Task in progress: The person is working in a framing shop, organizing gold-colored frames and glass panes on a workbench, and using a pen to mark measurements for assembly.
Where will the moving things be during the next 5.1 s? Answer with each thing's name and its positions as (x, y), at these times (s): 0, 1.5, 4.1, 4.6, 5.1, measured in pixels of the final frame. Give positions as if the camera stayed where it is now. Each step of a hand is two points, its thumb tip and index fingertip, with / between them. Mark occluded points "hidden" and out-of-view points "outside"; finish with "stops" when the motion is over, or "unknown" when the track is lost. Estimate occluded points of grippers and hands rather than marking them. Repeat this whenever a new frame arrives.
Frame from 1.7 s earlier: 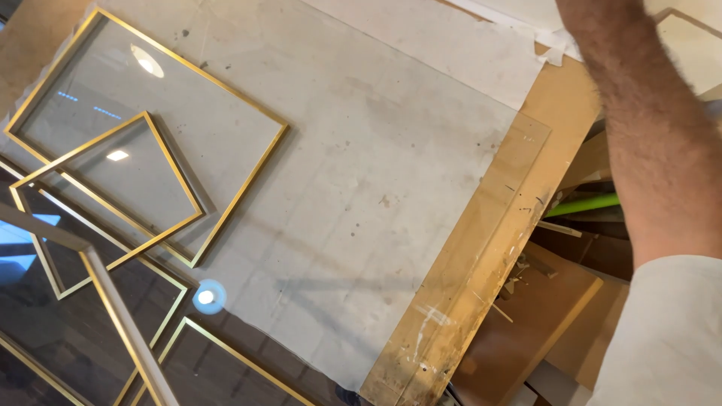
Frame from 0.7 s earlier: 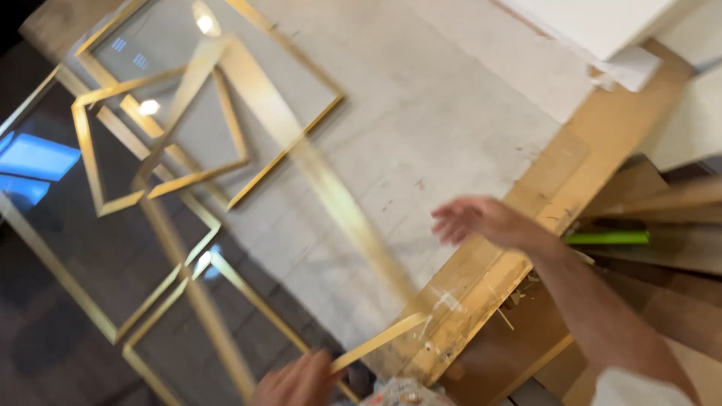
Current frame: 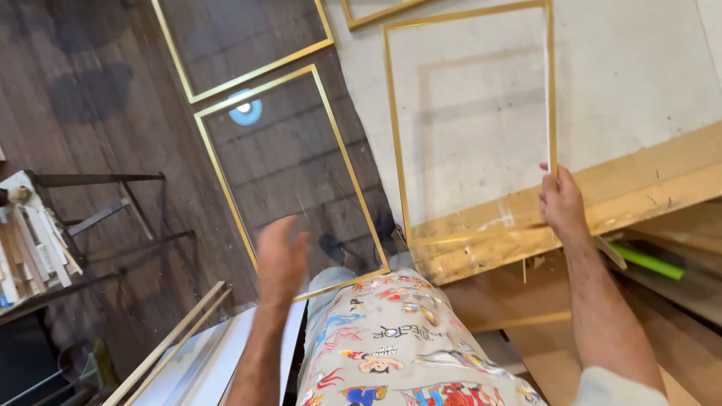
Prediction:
medium gold frame: (474, 124) (461, 85) (441, 81) (441, 81) (445, 76)
small gold frame: hidden hidden (621, 73) (642, 112) (634, 104)
left hand: (304, 236)/(296, 218) (267, 282)/(254, 271) unknown
right hand: (549, 175)/(543, 164) (426, 161)/(423, 165) (575, 134)/(581, 125) (587, 165)/(599, 155) (486, 134)/(471, 124)

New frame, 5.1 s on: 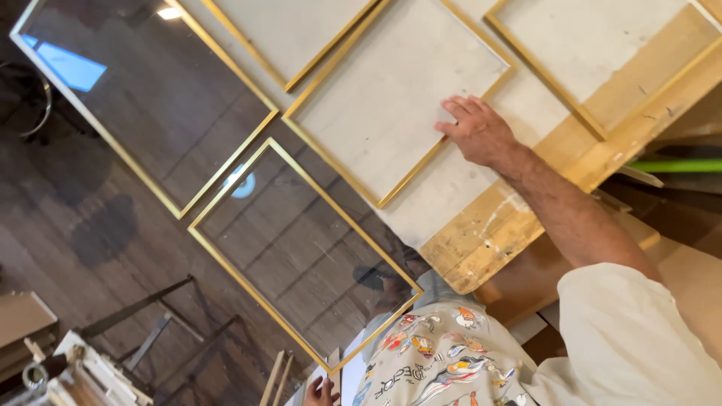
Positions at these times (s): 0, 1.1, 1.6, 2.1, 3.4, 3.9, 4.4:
medium gold frame: (397, 90) (423, 170) (618, 60) (569, 26) hidden (243, 178) hidden
left hand: (325, 376)/(320, 378) (315, 389)/(318, 385) unknown
right hand: (458, 129)/(440, 126) (470, 248)/(480, 243) (565, 135)/(577, 122) (547, 114)/(551, 103) (191, 392)/(193, 380) (134, 382)/(138, 370) (27, 284)/(34, 275)

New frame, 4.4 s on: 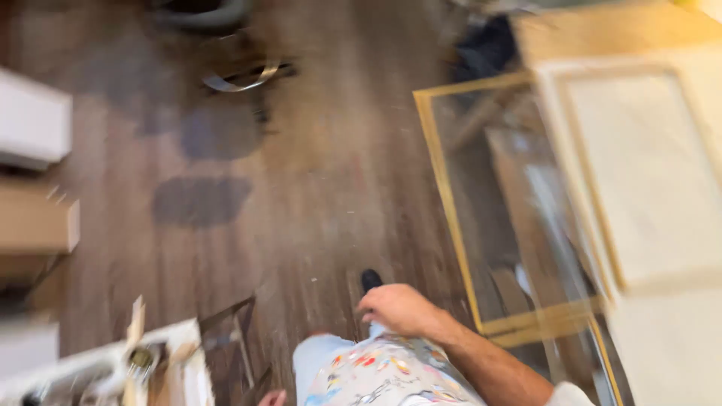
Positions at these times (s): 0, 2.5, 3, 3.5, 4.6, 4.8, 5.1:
large empty gold frame: hidden outside outside (111, 198) (374, 82) (406, 66) (445, 77)
gold frame with white panel: hidden outside outside (111, 181) (381, 75) (413, 61) (450, 74)
right hand: (364, 322)/(361, 312) outside outside (75, 193)/(68, 204) (377, 76)/(383, 78) (410, 56)/(412, 61) (436, 65)/(447, 66)

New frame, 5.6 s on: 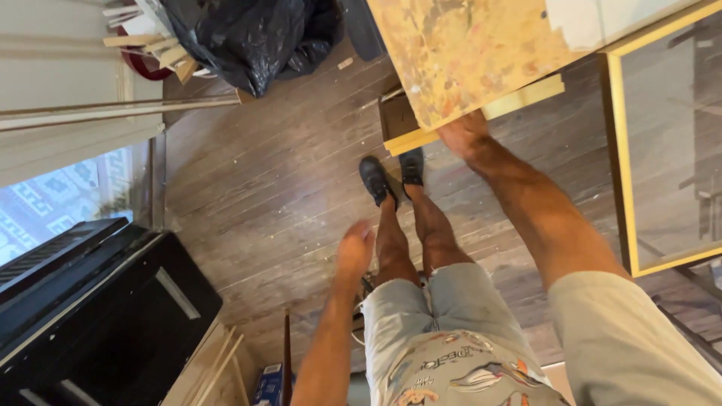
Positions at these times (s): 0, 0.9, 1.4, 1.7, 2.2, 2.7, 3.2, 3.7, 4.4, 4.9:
large empty gold frame: (472, 113) (469, 118) (387, 101) (382, 93) (473, 108) (481, 136) (479, 150) (518, 211) (475, 344) (543, 385)
gold frame with white panel: (468, 107) (464, 113) (379, 99) (374, 84) (377, 90) stops
brown backing board: (400, 115) (395, 120) hidden hidden hidden (457, 147) (462, 184) (413, 244) (460, 127) (446, 89)
left hand: (370, 232)/(368, 223) (386, 256)/(381, 247) (379, 264)/(374, 256) (375, 260)/(373, 252) (379, 262)/(377, 254) (440, 171)/(441, 176) (427, 222)/(418, 226) (343, 288)/(343, 285) (403, 156)/(402, 150) (393, 117)/(401, 116)
right hand: (444, 136)/(438, 127) (435, 122)/(437, 125) (439, 99)/(437, 102) (450, 95)/(444, 100) (454, 98)/(460, 102) (459, 163)/(459, 155) (453, 164)/(453, 167) (493, 237)/(489, 230) (468, 356)/(470, 346) unknown

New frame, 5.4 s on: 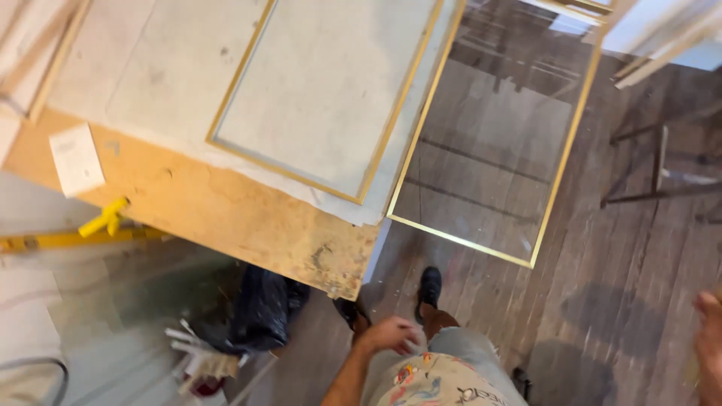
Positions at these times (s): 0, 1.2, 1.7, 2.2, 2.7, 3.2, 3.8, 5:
large empty gold frame: (708, 338) (527, 94) (355, 46) (332, 63) (323, 83) (324, 80) (357, 67) (513, 118)
left hand: (414, 337)/(420, 340) (410, 169)/(402, 151) (252, 106)/(247, 93) (239, 102)/(235, 88) (250, 101)/(236, 78) (293, 174)/(298, 174) (319, 182)/(325, 183) (479, 232)/(479, 223)
right hand: (698, 328)/(705, 295) (572, 232)/(566, 231) (395, 179)/(410, 160) (363, 174)/(380, 157) (357, 174)/(380, 152) (359, 163)/(380, 143) (392, 174)/(411, 156) (549, 234)/(564, 214)

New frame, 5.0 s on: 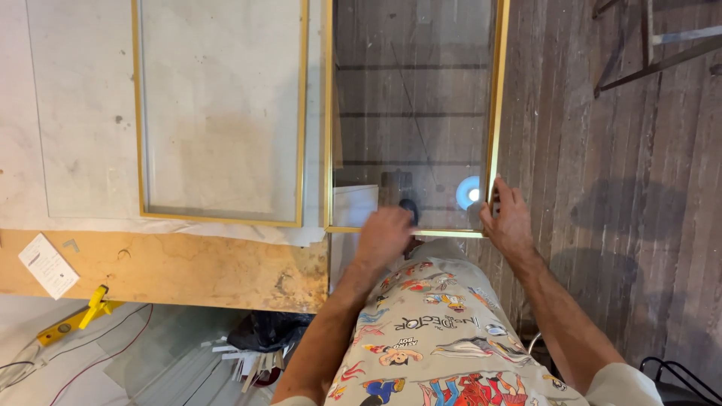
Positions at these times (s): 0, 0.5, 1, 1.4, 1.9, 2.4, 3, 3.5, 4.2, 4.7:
large empty gold frame: (415, 96) (414, 105) (410, 121) (409, 111) (409, 106) (409, 109) (414, 89) (368, 84) (92, 163) (89, 153)
left hand: (411, 229)/(410, 219) (335, 205)/(326, 204) (344, 217)/(318, 191) (349, 226)/(350, 223) (348, 232)/(349, 233) (346, 232)/(347, 234) (351, 231)/(350, 231) (303, 230)/(304, 225) (61, 242)/(53, 237) (100, 221)/(99, 220)
right hand: (486, 206)/(496, 180) (485, 201)/(494, 192) (480, 197)/(499, 179) (449, 233)/(448, 224) (449, 233)/(449, 232) (452, 233)/(450, 231) (479, 204)/(499, 194) (460, 206)/(475, 197) (130, 206)/(146, 197) (140, 204)/(160, 183)

